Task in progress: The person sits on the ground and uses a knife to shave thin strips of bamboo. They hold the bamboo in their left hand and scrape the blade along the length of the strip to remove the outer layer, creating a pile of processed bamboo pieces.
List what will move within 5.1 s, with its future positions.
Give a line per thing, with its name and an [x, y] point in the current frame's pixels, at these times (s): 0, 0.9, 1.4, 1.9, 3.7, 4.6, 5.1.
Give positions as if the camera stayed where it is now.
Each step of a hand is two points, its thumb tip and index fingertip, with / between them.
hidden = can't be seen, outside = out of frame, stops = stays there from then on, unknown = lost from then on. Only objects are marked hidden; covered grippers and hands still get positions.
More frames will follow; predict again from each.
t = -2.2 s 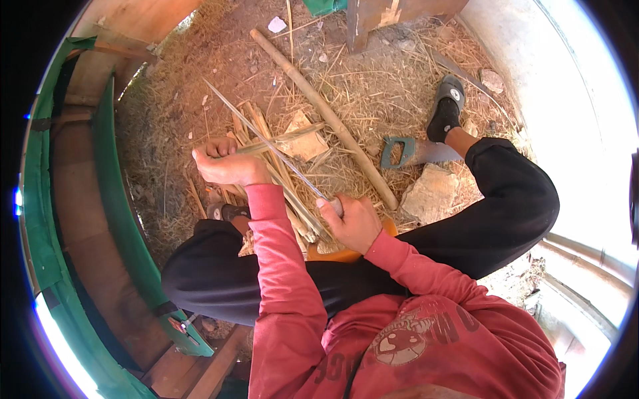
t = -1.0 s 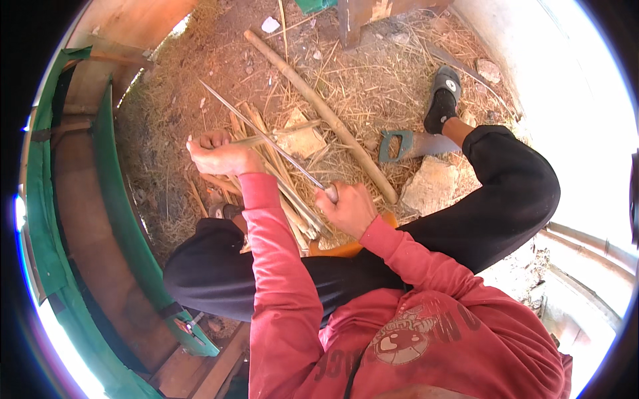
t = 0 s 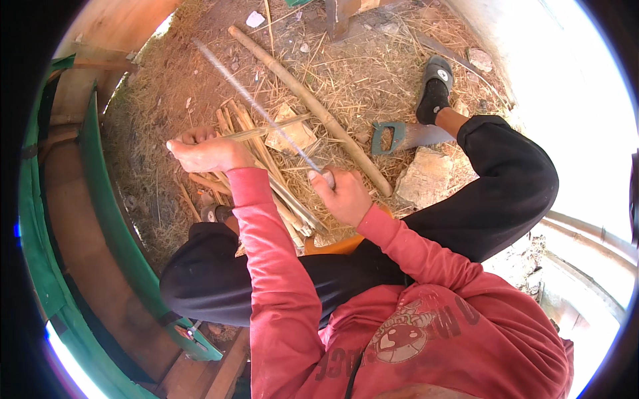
long machete: [270, 120] [298, 136] [304, 150] [305, 148] [309, 150] [290, 141] [298, 161]
flat bamboo strip: [245, 135] [228, 155] [224, 157] [227, 149] [216, 160] [208, 163] [205, 161]
left hand: [166, 145]/[195, 146] [141, 184]/[156, 191] [133, 175]/[150, 185] [139, 154]/[154, 170] [130, 173]/[148, 179] [133, 172]/[148, 181] [132, 163]/[149, 176]
right hand: [313, 178]/[327, 187] [321, 168]/[334, 180] [321, 176]/[336, 183] [324, 174]/[339, 181] [327, 179]/[339, 184] [317, 179]/[329, 183] [320, 182]/[332, 188]

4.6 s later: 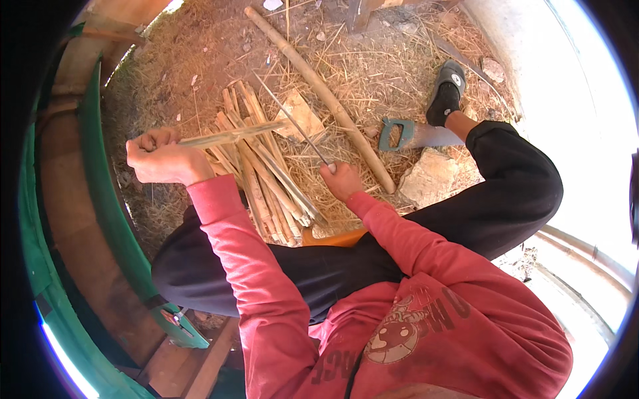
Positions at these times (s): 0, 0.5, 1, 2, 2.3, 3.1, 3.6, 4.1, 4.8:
long machete: [298, 127] [303, 149] [308, 153] [323, 123] [307, 129] [363, 92] [392, 115] [393, 128] [393, 128]
flat bamboo strip: [218, 139] [215, 136] [214, 135] [221, 192] [255, 209] [269, 234] hidden hidden hidden
small bunch of bamboo strips: hidden hidden hidden hidden hidden hidden hidden [227, 160] [229, 174]
left hand: [134, 141]/[150, 151] [135, 130]/[152, 146] [129, 130]/[145, 145] [162, 112]/[165, 122] [239, 155]/[229, 153] [257, 200]/[239, 195] [248, 192]/[236, 197] [234, 189]/[218, 191] [244, 190]/[233, 191]
right hand: [322, 168]/[333, 173] [324, 172]/[335, 179] [326, 172]/[340, 178] [333, 149]/[345, 161] [323, 156]/[336, 167] [362, 128]/[374, 134] [379, 153]/[384, 148] [400, 131]/[400, 132] [381, 159]/[398, 145]

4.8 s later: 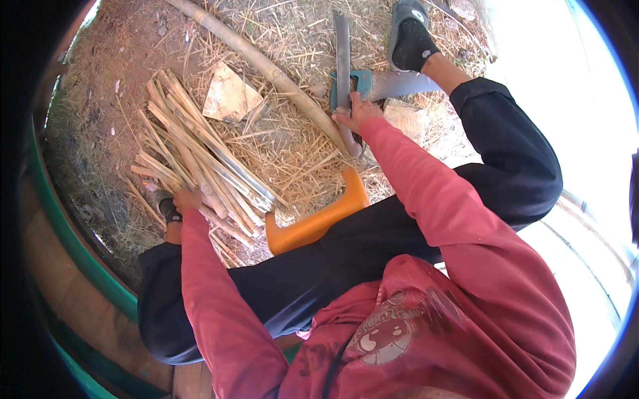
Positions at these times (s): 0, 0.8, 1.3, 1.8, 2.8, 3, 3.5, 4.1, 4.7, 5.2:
small bunch of bamboo strips: [178, 175] [173, 167] [165, 178] [170, 168] [136, 166] [186, 165] hidden hidden hidden hidden
blue utility knife: hidden hidden hidden [451, 201] [518, 133] [552, 140] [493, 105] [428, 57] hidden hidden
thin bamboo strip: hidden hidden hidden hidden hidden hidden [207, 157] [159, 216] hidden [145, 23]
left hand: [197, 187]/[187, 190] [192, 184]/[181, 183] [181, 180]/[176, 177] [185, 186]/[170, 180] [134, 163]/[130, 160] [189, 180]/[171, 182] [247, 192]/[236, 195] [161, 245]/[161, 222] [103, 254]/[73, 205] [150, 188]/[163, 172]
right hand: [337, 120]/[355, 100] [413, 60]/[415, 56] [459, 176]/[452, 189] [443, 188]/[430, 196] [508, 129]/[513, 123] [563, 136]/[557, 123] [522, 109]/[512, 69] [445, 113]/[451, 54] unknown

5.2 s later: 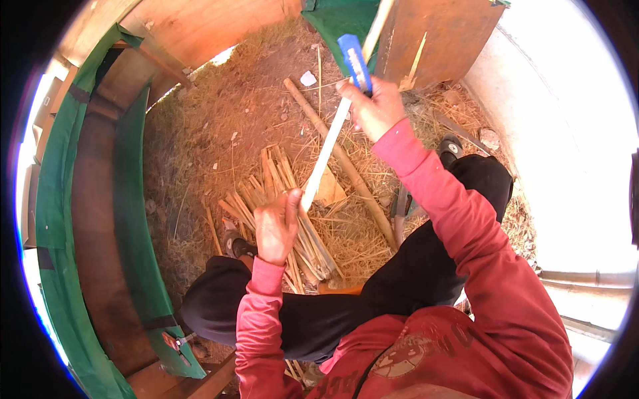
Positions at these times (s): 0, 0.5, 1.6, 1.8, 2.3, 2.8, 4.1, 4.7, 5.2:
blue utility knife: [357, 70] [364, 84] [348, 110] [348, 111] [346, 107] [355, 145] [278, 231] [287, 168] [338, 183]
thin bamboo strip: [339, 118] [314, 122] [223, 163] [220, 153] [237, 154] [256, 176] [251, 213] [240, 206] [305, 194]
left hand: [294, 192]/[297, 194] [308, 223]/[261, 156] [174, 156]/[153, 142] [177, 164]/[151, 153] [215, 168]/[190, 167] [241, 188]/[226, 186] [221, 364]/[248, 331] [212, 323]/[232, 311] [269, 203]/[278, 214]
right hand: [343, 81]/[350, 91] [346, 78]/[340, 89] [358, 127]/[347, 113] [351, 121]/[342, 116] [338, 129]/[333, 127] [358, 165]/[358, 164] [290, 246]/[296, 234] [285, 187]/[297, 180] [339, 193]/[341, 186]

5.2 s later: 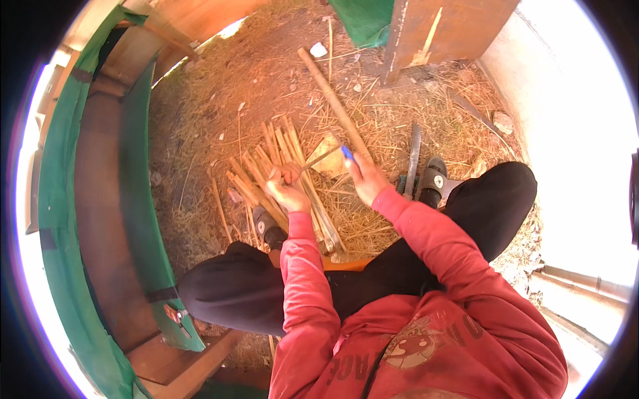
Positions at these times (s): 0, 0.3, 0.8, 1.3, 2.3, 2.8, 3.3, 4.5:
blue utility knife: [346, 153] [347, 163] [347, 155] [322, 189] [320, 191] [310, 198] [316, 190] [325, 210]
thin bamboo strip: [312, 163] [277, 167] [303, 168] [307, 170] [307, 176] [304, 183] [306, 178] [298, 202]
left hand: [274, 170]/[284, 182] [230, 180]/[254, 190] [262, 164]/[279, 179] [262, 172]/[280, 180] [275, 169]/[286, 176] [267, 176]/[278, 188] [272, 188]/[283, 193] [273, 196]/[283, 202]
right hand: [348, 163]/[350, 157] [348, 174]/[349, 173] [350, 166]/[350, 163] [325, 198]/[328, 194] [324, 202]/[328, 197] [320, 207]/[323, 201] [321, 203]/[325, 197] [327, 220]/[331, 215]

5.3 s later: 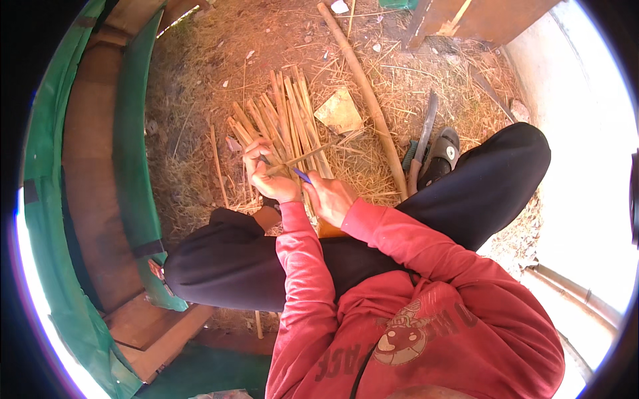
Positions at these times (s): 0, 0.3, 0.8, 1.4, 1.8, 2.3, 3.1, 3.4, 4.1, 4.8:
blue utility knife: [302, 176] [313, 164] [343, 151] [331, 151] [363, 145] [371, 95] [359, 141] [336, 140] [345, 148] [532, 127]
thin bamboo strip: [296, 161] [291, 160] [297, 153] [290, 158] [291, 154] [297, 129] [304, 126] [292, 136] [294, 134] [313, 79]
left hand: [262, 163]/[268, 154] [261, 162]/[270, 153] [273, 145]/[277, 152] [272, 166]/[268, 165] [264, 167]/[260, 168] [267, 140]/[264, 140] [263, 140]/[260, 141] [261, 143]/[257, 140] [265, 142]/[263, 138] [212, 212]/[208, 196]
right hand: [308, 188]/[311, 181] [317, 175]/[323, 170] [342, 156]/[351, 153] [332, 158]/[339, 156] [359, 149]/[367, 150] [366, 103]/[369, 107] [358, 143]/[367, 150] [337, 143]/[340, 148] [344, 150]/[349, 152] [529, 146]/[494, 127]

